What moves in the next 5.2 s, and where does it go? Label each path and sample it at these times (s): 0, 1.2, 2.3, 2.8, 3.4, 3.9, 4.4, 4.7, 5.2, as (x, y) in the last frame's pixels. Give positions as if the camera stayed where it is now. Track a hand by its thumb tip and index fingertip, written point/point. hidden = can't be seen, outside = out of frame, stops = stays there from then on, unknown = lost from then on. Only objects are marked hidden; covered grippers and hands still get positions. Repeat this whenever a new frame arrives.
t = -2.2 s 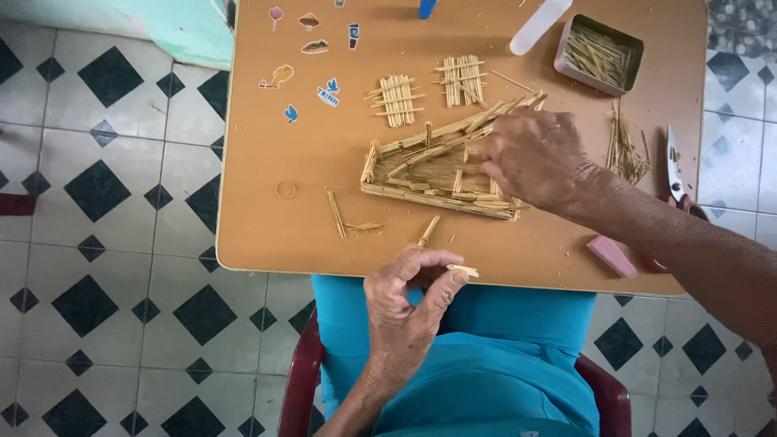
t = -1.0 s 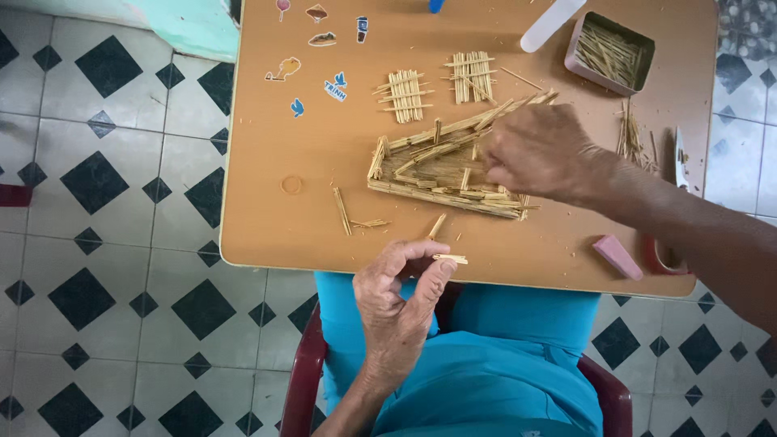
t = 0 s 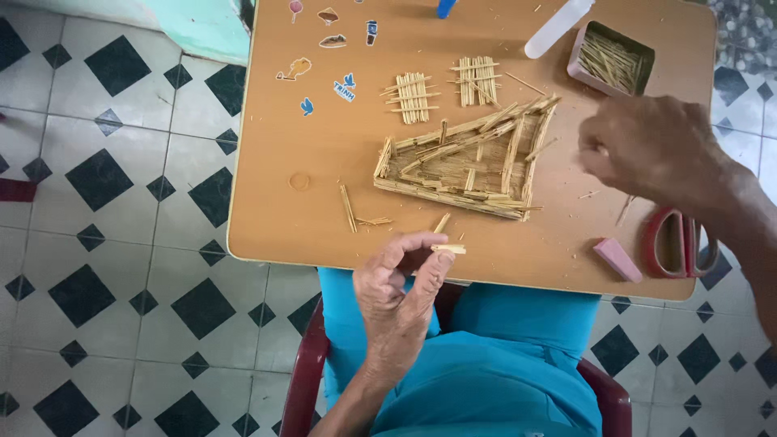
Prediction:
red-handled scissors: (685, 216) (685, 216) (685, 216) (685, 216) (685, 216) (689, 204) (687, 205) outside (662, 310)
small bundle of short toothpicks: (449, 249) (603, 224) (603, 251) (583, 266) (571, 291) (570, 277) (532, 262) (581, 262) (653, 266)
left hand: (446, 252)/(447, 243) (609, 235)/(611, 214) (620, 257)/(619, 243) (600, 271)/(596, 257) (583, 292)/(588, 284) (564, 284)/(564, 277) (524, 275)/(529, 256) (574, 272)/(578, 259) (654, 272)/(644, 262)
right hand: (579, 149)/(590, 157) (607, 233)/(602, 212) (610, 268)/(604, 253) (586, 279)/(578, 267) (572, 293)/(574, 287) (679, 243)/(706, 228) (679, 229)/(685, 247) (766, 292)/(751, 253) (637, 391)/(663, 301)

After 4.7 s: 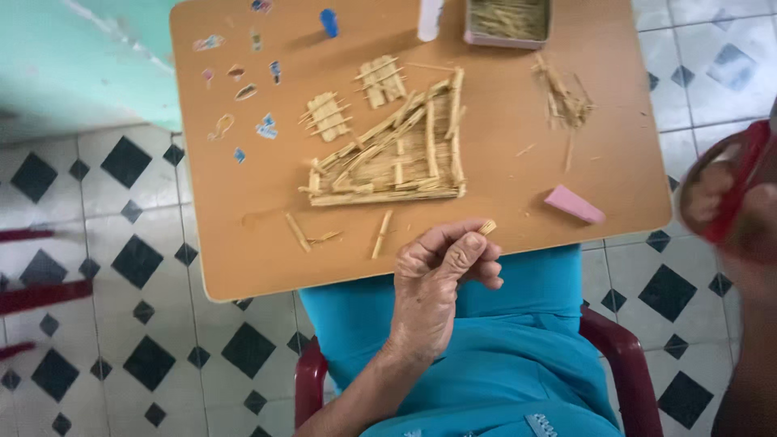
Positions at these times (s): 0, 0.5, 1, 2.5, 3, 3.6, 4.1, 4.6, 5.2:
red-handled scissors: (750, 152) (619, 248) (612, 243) (700, 249) (683, 267) outside (696, 257) (735, 191) (673, 199)
small bundle of short toothpicks: (486, 228) (545, 214) (562, 216) (645, 210) (658, 219) (652, 234) (615, 239) (608, 201) (586, 204)
left hand: (476, 240)/(486, 225) (540, 221)/(542, 212) (550, 222)/(557, 211) (639, 208)/(637, 217) (661, 219)/(658, 217) (641, 236)/(636, 246) (616, 238)/(611, 249) (616, 223)/(609, 179) (599, 209)/(605, 196)
right hand: (732, 199)/(714, 162) (584, 338)/(608, 240) (566, 311)/(599, 241) (612, 270)/(642, 270) (607, 280)/(639, 271) (651, 250)/(715, 222) (617, 253)/(661, 241) (606, 214)/(609, 200) (588, 211)/(584, 214)

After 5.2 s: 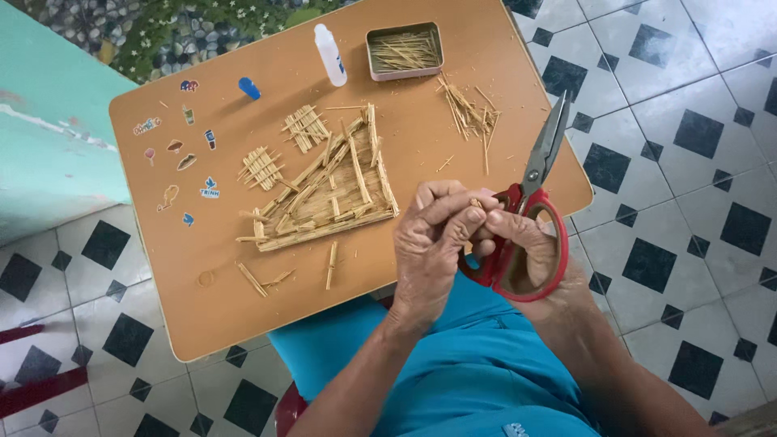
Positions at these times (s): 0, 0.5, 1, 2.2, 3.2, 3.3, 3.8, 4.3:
red-handled scissors: (531, 187) (524, 192) (534, 225) (536, 235) (541, 130) (539, 130) stops
small bundle of short toothpicks: (478, 204) (476, 206) (467, 204) (489, 216) (459, 200) (456, 201) (453, 212) (407, 269)
left hand: (482, 207)/(486, 194) (477, 211)/(485, 201) (463, 211)/(478, 208) (472, 226)/(504, 225) (453, 204)/(452, 207) (449, 205)/(449, 208) (449, 221)/(453, 228) (396, 273)/(402, 269)
right hand: (487, 209)/(486, 212) (480, 216)/(478, 216) (517, 281)/(536, 220) (522, 255)/(547, 232) (543, 152)/(567, 137) (543, 153)/(561, 132) (468, 220)/(462, 208) (421, 266)/(420, 265)

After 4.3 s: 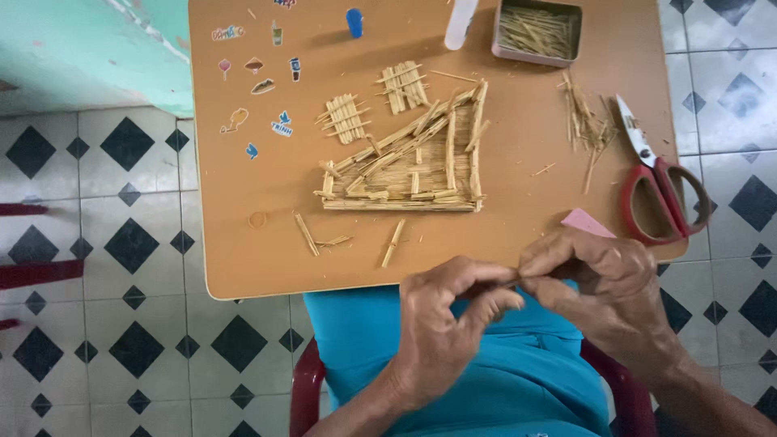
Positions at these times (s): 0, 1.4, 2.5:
small bundle of short toothpicks: (515, 279) (471, 266) (441, 241)
left hand: (510, 283)/(515, 280) (465, 264)/(464, 262) (438, 240)/(440, 242)
right hand: (524, 279)/(524, 278) (486, 266)/(489, 269) (442, 244)/(449, 237)

